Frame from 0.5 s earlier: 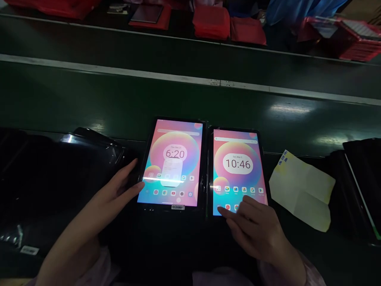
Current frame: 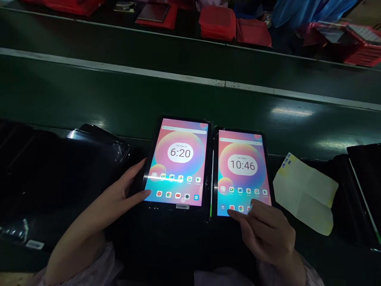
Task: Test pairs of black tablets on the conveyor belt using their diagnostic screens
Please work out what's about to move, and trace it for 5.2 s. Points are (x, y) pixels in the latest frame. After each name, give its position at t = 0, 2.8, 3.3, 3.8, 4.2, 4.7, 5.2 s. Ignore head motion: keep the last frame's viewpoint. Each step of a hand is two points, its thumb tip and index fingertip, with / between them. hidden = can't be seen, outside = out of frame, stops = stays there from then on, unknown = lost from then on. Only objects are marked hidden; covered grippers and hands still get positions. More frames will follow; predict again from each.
right hand: (239, 210)/(228, 218) (239, 177)/(227, 172) (266, 166)/(253, 161) (259, 161)/(245, 161) (190, 155)/(189, 155) (192, 148)/(196, 164) (169, 161)/(171, 167)

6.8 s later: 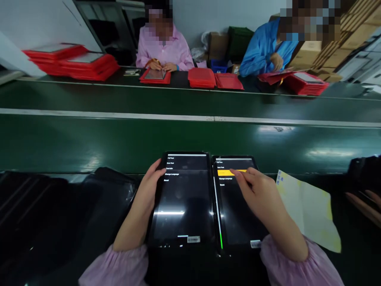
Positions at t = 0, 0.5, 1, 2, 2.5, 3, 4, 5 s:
black tablet stack: (240, 203) (240, 203) (240, 203) (240, 203) (240, 203) (240, 203) (244, 199) (254, 200)
left hand: (165, 167)/(163, 159) (165, 162)/(163, 153) (165, 161)/(164, 151) (175, 167)/(165, 151) (167, 161)/(164, 153) (163, 160)/(161, 153) (158, 184)/(160, 178) (158, 194)/(166, 181)
right hand: (232, 168)/(231, 185) (245, 168)/(234, 176) (222, 187)/(215, 197) (241, 167)/(232, 169) (239, 165)/(232, 170) (237, 170)/(236, 187) (258, 183)/(251, 186) (244, 188)/(244, 182)

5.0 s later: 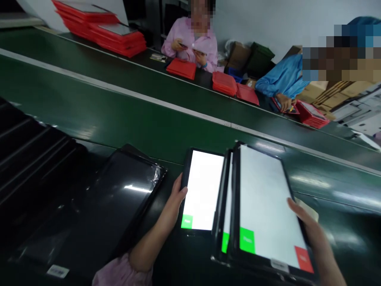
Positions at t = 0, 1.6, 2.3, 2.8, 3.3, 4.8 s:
black tablet: (201, 191) hidden (335, 236) hidden hidden hidden
black tablet stack: (267, 208) (315, 239) (333, 227) stops
creased yellow paper sheet: (310, 211) outside outside (262, 223) hidden (96, 192)
black tablet with wrinkled film: (101, 213) (101, 213) (101, 213) (101, 213) (101, 213) (187, 213)
left hand: (184, 183)/(184, 173) (287, 215)/(258, 195) (328, 227)/(309, 212) (264, 256)/(264, 225) unknown
right hand: (266, 195)/(258, 190) outside outside (269, 242)/(267, 223) (156, 223)/(166, 189) (204, 198)/(200, 194)

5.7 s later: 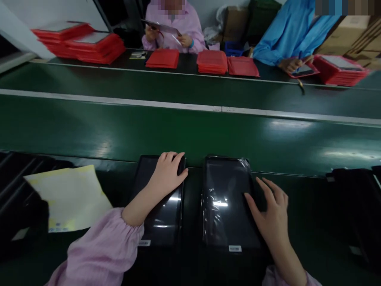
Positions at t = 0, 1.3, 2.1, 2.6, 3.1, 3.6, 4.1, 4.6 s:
black tablet with wrinkled film: (229, 203) (229, 203) (237, 196) (235, 196) stops
black tablet: (160, 200) hidden (180, 203) (180, 202) (180, 202) (179, 194) stops
right hand: (244, 191)/(250, 180) (247, 197)/(249, 176) (255, 189)/(254, 171) (254, 200)/(246, 189) (256, 199)/(256, 178) (240, 230)/(257, 183) (258, 204)/(263, 183) (249, 230)/(240, 239)

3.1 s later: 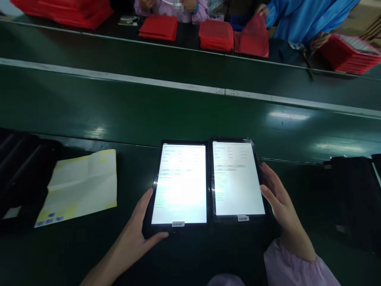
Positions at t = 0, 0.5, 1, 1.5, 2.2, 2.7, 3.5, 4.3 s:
black tablet: (180, 184) (180, 177) (180, 177) (180, 177) (180, 177) (180, 177) (181, 177) (180, 180)
left hand: (162, 223)/(143, 188) (162, 211)/(143, 179) (165, 192)/(143, 165) (170, 205)/(149, 171) (160, 189)/(151, 172) (156, 201)/(152, 176) (157, 202)/(152, 174) (153, 162)/(154, 157)
right hand: (258, 183)/(258, 163) (239, 211)/(259, 168) (260, 187)/(267, 168) (251, 211)/(241, 219) (253, 205)/(240, 202) (230, 216)/(222, 212) (235, 210)/(224, 211) (252, 171)/(242, 168)

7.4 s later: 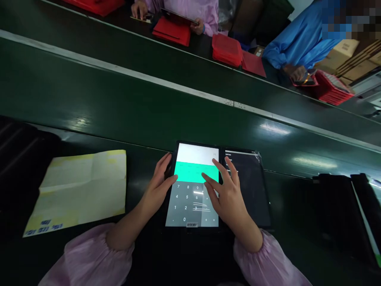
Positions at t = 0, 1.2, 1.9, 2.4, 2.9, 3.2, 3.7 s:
black tablet with wrinkled film: (248, 189) (248, 189) (248, 189) (244, 190) (243, 195) (245, 193) (245, 193)
left hand: (174, 172)/(171, 154) (174, 178)/(171, 154) (175, 166)/(174, 147) (181, 155)/(176, 140) (179, 156)/(177, 144) (178, 157)/(176, 144) (181, 159)/(176, 142)
right hand: (210, 180)/(202, 174) (213, 178)/(205, 174) (256, 171)/(245, 165) (269, 179)/(262, 173) (267, 182)/(258, 181) (235, 197)/(228, 185) (263, 183)/(251, 180)

